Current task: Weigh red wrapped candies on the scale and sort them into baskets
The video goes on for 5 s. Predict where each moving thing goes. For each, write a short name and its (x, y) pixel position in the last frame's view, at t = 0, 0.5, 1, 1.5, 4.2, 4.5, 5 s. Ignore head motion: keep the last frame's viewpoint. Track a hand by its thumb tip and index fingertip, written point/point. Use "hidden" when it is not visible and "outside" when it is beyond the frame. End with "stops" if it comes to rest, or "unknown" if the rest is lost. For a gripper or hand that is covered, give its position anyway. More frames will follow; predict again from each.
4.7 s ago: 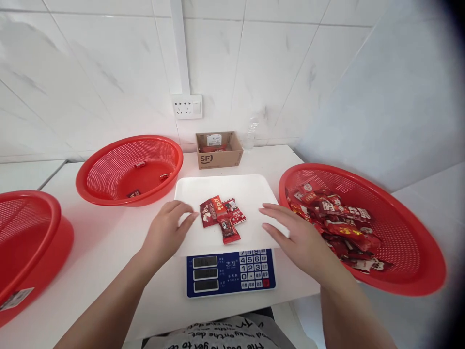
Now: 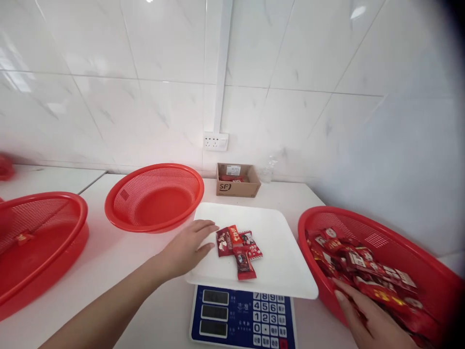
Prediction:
bunch of red wrapped candies: (238, 248) (241, 252) (259, 237) (248, 244) (154, 192) stops
small white and pink candy: hidden hidden hidden hidden (312, 245) (235, 248) (235, 248)
red candy packet with black and white lettering: hidden hidden hidden hidden (296, 232) (254, 224) (258, 224)
left hand: (211, 244)/(218, 230) (241, 266)/(246, 234) (237, 233)/(237, 235) (251, 224)/(256, 239) unknown

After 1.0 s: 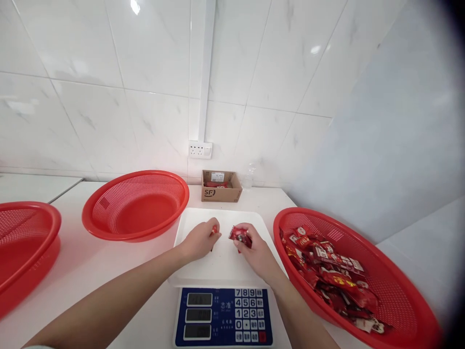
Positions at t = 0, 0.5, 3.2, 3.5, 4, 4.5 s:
bunch of red wrapped candies: (238, 236) (228, 242) (137, 198) stops
small white and pink candy: hidden hidden (277, 236) (214, 243) stops
red candy packet with black and white lettering: hidden hidden (270, 229) (235, 224) stops
left hand: (219, 233)/(220, 235) (230, 223)/(235, 237) unknown
right hand: (237, 239)/(234, 228) (233, 233)/(233, 221) (273, 220)/(271, 215) (237, 216)/(235, 210) (241, 219)/(239, 212) (239, 226)/(238, 216)

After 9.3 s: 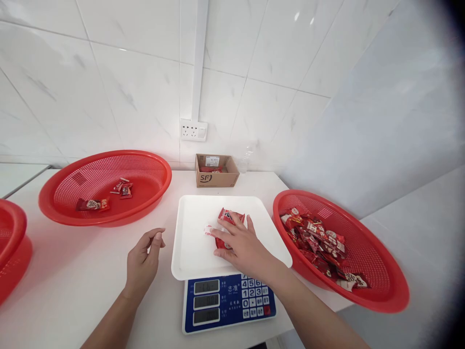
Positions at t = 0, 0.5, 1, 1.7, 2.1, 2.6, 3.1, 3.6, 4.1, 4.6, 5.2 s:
red candy packet with black and white lettering: (231, 216) (231, 216) (231, 216) (231, 216) (231, 216) (231, 216) (231, 216) (233, 218) (227, 217) (233, 208) (226, 204)
red candy with round white logo: (220, 242) (223, 250) (228, 247) (225, 241) (227, 235) stops
left hand: (159, 235)/(163, 232) (159, 235)/(163, 232) (159, 234)/(163, 231) (159, 235)/(162, 232) (159, 235)/(162, 232) (153, 234)/(155, 231) (249, 244)/(245, 216) (259, 253)/(254, 232) (231, 209)/(229, 202) (233, 197)/(224, 209) (226, 229)/(225, 209)
right hand: (214, 251)/(208, 232) (221, 247)/(217, 233) (242, 241)/(233, 231) (231, 255)/(221, 248) (234, 239)/(228, 221) (243, 249)/(237, 233) (282, 272)/(271, 252) (255, 237)/(243, 222) (245, 219)/(237, 211) (243, 199)/(239, 210) (243, 242)/(234, 233)

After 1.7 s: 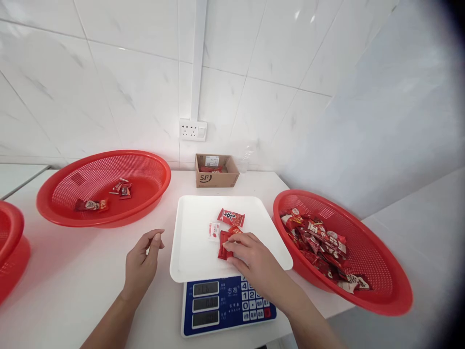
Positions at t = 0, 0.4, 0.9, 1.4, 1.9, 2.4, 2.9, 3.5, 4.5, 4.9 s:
red candy packet with black and white lettering: (231, 218) (231, 218) (231, 218) (231, 218) (233, 222) (227, 220) (232, 212) (226, 207) (237, 224) (230, 222)
orange-red candy with gold lettering: (235, 232) (241, 241) (241, 244) (241, 244) (241, 244) (241, 244) (241, 244) (241, 243) (244, 250) (276, 247)
left hand: (158, 239)/(161, 235) (158, 239)/(161, 236) (151, 238)/(154, 234) (250, 248)/(245, 220) (260, 257)/(254, 235) (231, 212)/(229, 205) (232, 200)/(223, 212) (226, 233)/(225, 212) (236, 253)/(237, 222) (229, 256)/(231, 230)
right hand: (231, 260)/(221, 252) (234, 243)/(227, 224) (243, 254)/(237, 237) (283, 277)/(272, 256) (255, 241)/(243, 226) (245, 222)/(237, 214) (243, 202)/(239, 214) (244, 246)/(234, 236) (245, 254)/(233, 245) (275, 245)/(265, 243)

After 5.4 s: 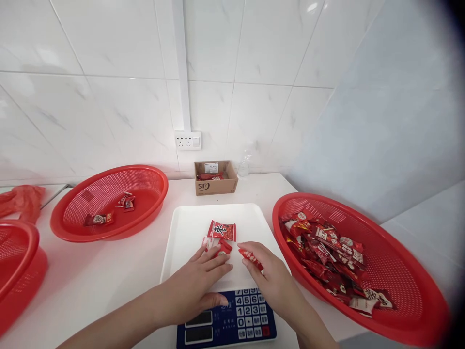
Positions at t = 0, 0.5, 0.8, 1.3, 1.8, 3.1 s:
red candy with round white logo: (225, 247) (218, 259) (222, 253) (221, 258) (220, 257) hidden
orange-red candy with gold lettering: (249, 257) (234, 255) (236, 256) (253, 252) (241, 257) (233, 256)
left hand: (228, 305)/(235, 267) (221, 313)/(232, 277) (223, 304)/(234, 270) (214, 295)/(225, 275) (202, 286)/(211, 257) (240, 257)/(248, 238)
right hand: (247, 258)/(235, 247) (239, 261)/(230, 250) (238, 266)/(226, 251) (256, 255)/(243, 248) (289, 264)/(276, 247) (313, 270)/(306, 258)

